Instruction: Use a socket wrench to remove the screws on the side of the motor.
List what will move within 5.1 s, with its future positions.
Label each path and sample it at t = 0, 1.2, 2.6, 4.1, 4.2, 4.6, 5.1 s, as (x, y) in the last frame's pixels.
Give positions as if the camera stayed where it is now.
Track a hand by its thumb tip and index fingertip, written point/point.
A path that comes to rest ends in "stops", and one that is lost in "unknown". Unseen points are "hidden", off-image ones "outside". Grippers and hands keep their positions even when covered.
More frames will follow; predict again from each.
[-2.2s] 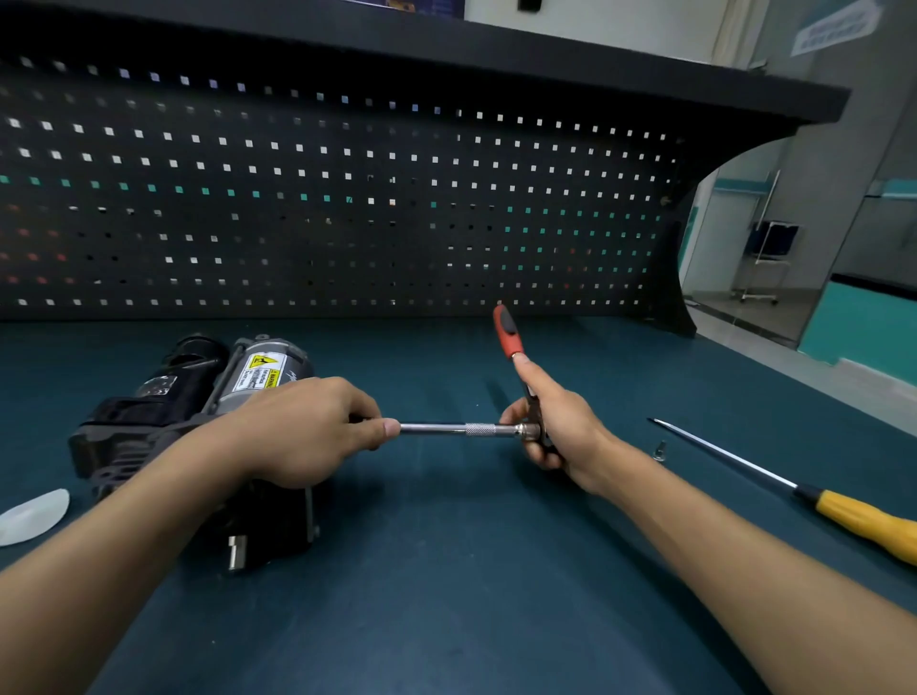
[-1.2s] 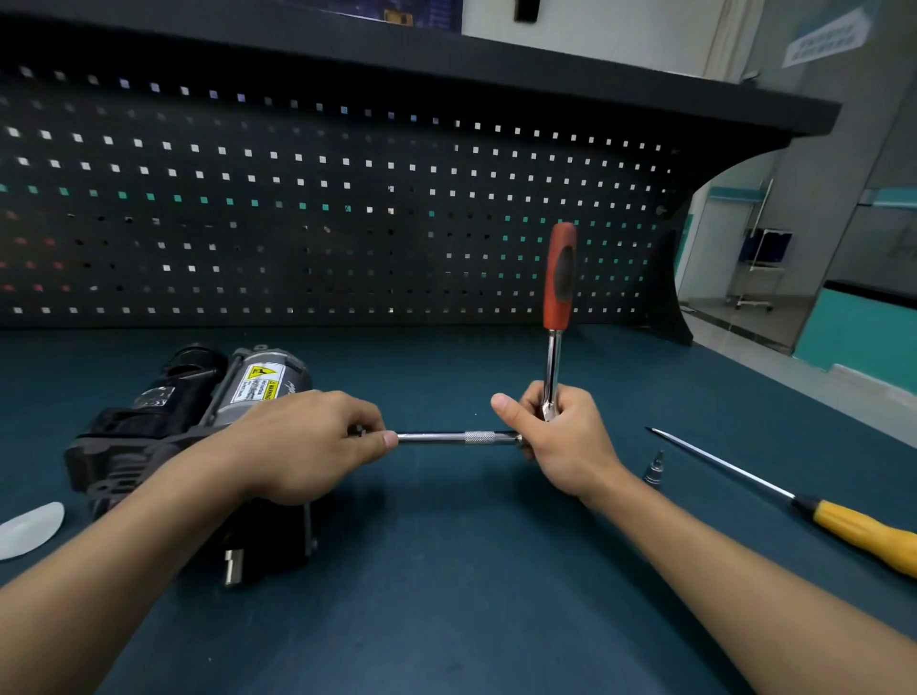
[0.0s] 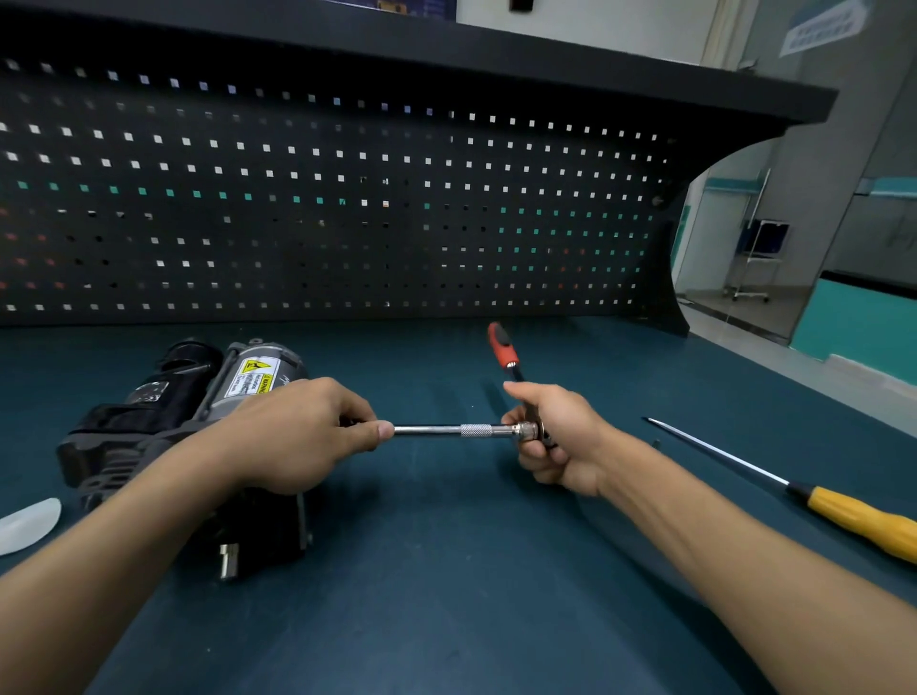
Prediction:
red-handled socket wrench with extension bar: (517, 377) (564, 367) (540, 358) (507, 399) (511, 393) (541, 350) (565, 406)

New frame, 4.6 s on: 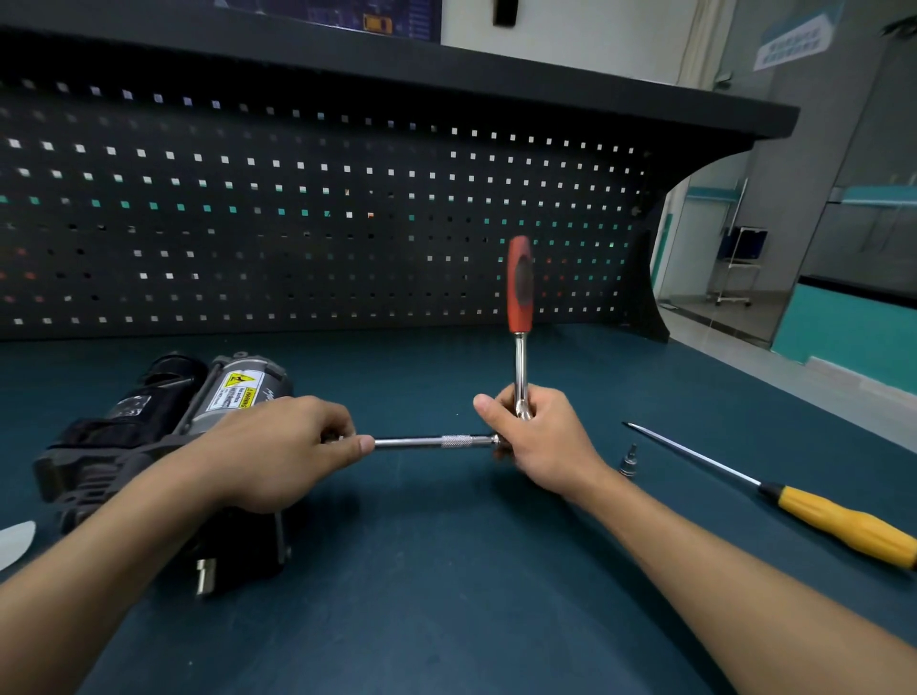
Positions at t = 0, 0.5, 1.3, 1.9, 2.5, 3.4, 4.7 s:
red-handled socket wrench with extension bar: (520, 358) (545, 413) (497, 401) (522, 360) (551, 402) (495, 409) (513, 369)
left hand: (377, 433)/(342, 454) (373, 429)/(339, 459) (374, 436)/(341, 462) (377, 441)/(342, 455) (377, 433)/(354, 461) (376, 436)/(363, 459) (374, 437)/(354, 465)
right hand: (474, 397)/(500, 426) (473, 397)/(479, 425) (478, 395)/(488, 447) (462, 414)/(492, 425) (458, 423)/(474, 437) (479, 414)/(474, 452) (487, 381)/(489, 428)

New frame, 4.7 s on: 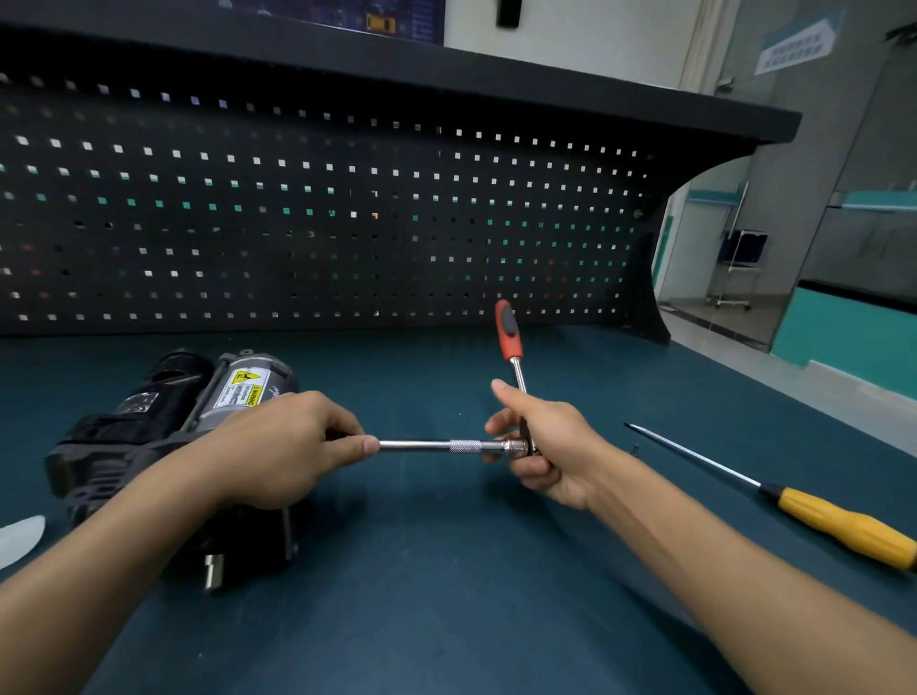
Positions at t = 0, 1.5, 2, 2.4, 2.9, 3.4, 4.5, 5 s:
red-handled socket wrench with extension bar: (517, 370) (550, 380) (506, 391) (505, 404) (549, 382) (536, 360) (531, 367) (554, 405)
right hand: (492, 381)/(493, 428) (471, 404)/(483, 430) (490, 392)/(488, 435) (481, 411)/(485, 443) (467, 435)/(472, 439) (466, 408)/(479, 429) (464, 419)/(484, 429) (468, 418)/(479, 427)

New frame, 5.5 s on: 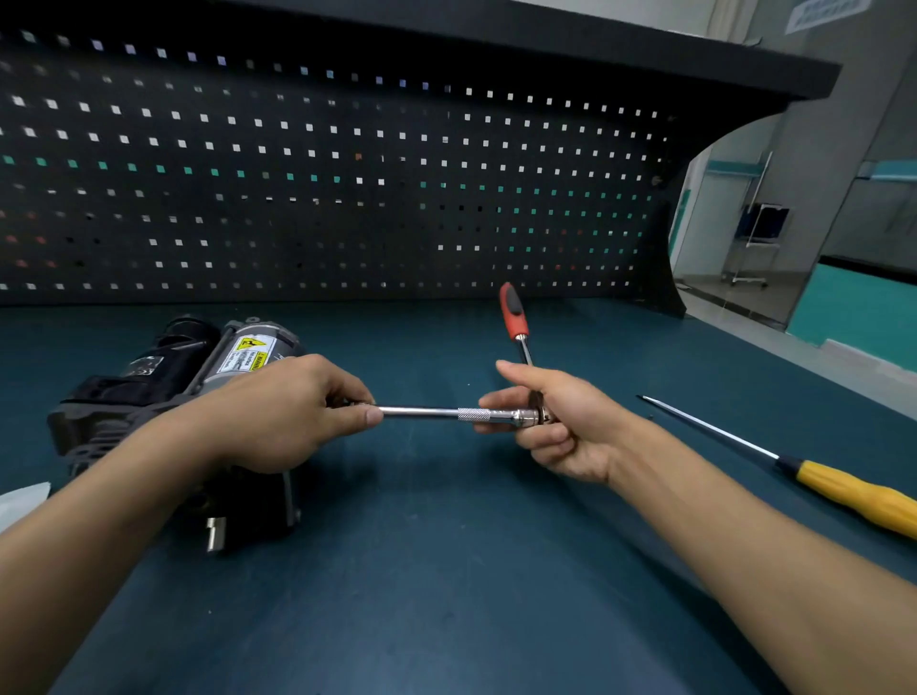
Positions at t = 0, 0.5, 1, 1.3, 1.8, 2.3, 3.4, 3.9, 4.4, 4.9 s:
red-handled socket wrench with extension bar: (524, 351) (532, 352) (568, 368) (548, 327) (533, 355) (551, 334) (554, 358) (535, 349) (576, 343) (572, 343)
small metal screw: hidden hidden hidden hidden hidden hidden hidden hidden (311, 409) (371, 412)
left hand: (385, 408)/(370, 430) (385, 409)/(370, 425) (380, 400)/(365, 426) (380, 403)/(364, 428) (380, 404)/(370, 427) (382, 410)/(358, 420) (328, 411)/(368, 415) (342, 406)/(371, 405) (286, 371)/(302, 377) (338, 415)/(329, 422)
right hand: (493, 369)/(485, 406) (481, 392)/(487, 411) (474, 393)/(481, 399) (489, 355)/(489, 395) (501, 357)/(487, 405) (473, 392)/(491, 405) (486, 406)/(490, 416) (489, 394)/(501, 406) (527, 361)/(530, 380) (527, 362)/(527, 383)

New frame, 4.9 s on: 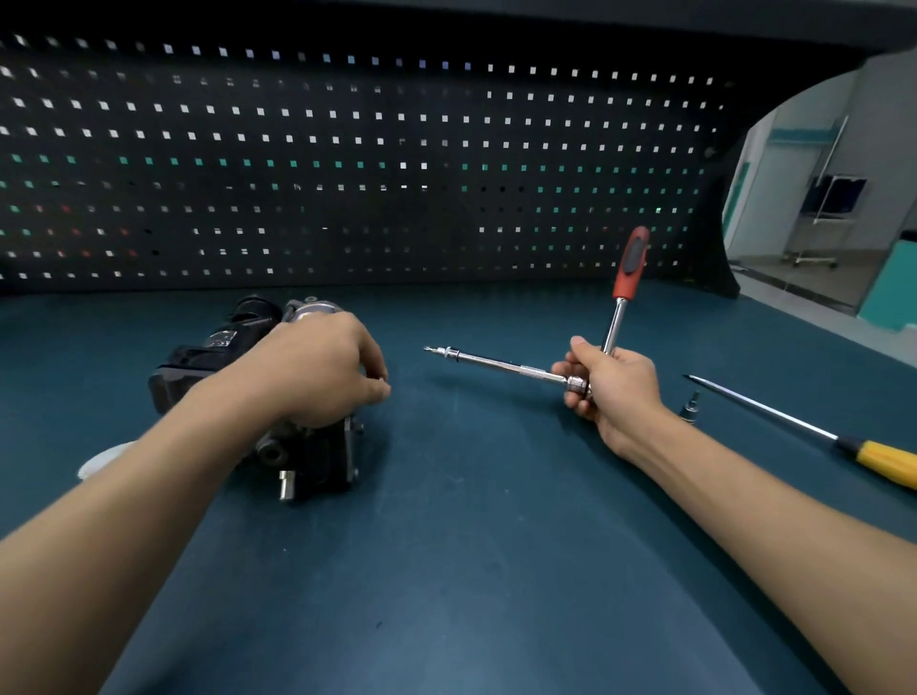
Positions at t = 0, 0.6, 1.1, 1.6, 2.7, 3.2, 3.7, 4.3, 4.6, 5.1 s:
red-handled socket wrench with extension bar: (616, 320) (627, 321) (609, 310) (600, 337) (586, 340) (550, 367) (575, 331) (599, 309) (567, 343) (563, 354)
small metal screw: (419, 382) (477, 387) (455, 369) stops
left hand: (389, 385)/(382, 390) (461, 394)/(472, 389) (394, 457)/(398, 406) (392, 415)/(390, 392) (395, 394)/(393, 387) (400, 396)/(400, 369) (403, 397)/(396, 379) (400, 393)/(389, 389) (391, 389)/(376, 396) (393, 392)/(377, 397)
right hand: (569, 339)/(569, 359) (580, 333)/(580, 351) (565, 332)/(566, 353) (567, 366)/(571, 387) (553, 366)/(553, 386) (542, 373)/(541, 389) (542, 365)/(560, 385) (557, 332)/(558, 368) (553, 356)/(541, 378) (529, 373)/(547, 392)

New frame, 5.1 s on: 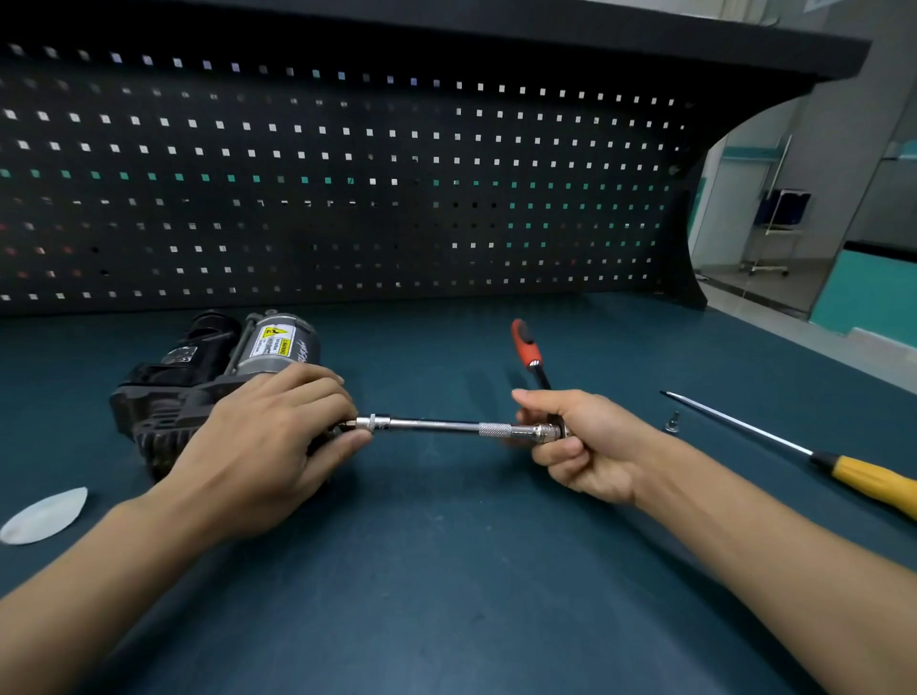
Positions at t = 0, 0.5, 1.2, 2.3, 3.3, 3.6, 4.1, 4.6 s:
red-handled socket wrench with extension bar: (542, 377) (571, 333) (547, 356) (584, 338) (545, 369) (560, 345) (594, 406) (587, 347)
left hand: (364, 426)/(347, 429) (364, 405)/(339, 432) (373, 417)/(363, 431) (370, 426)/(372, 422) stops
right hand: (508, 398)/(526, 417) (508, 376)/(551, 408) (530, 363)/(531, 402) (510, 390)/(542, 411) (516, 391)/(535, 408) (508, 411)/(534, 411) (499, 413)/(511, 414) (515, 372)/(517, 418)

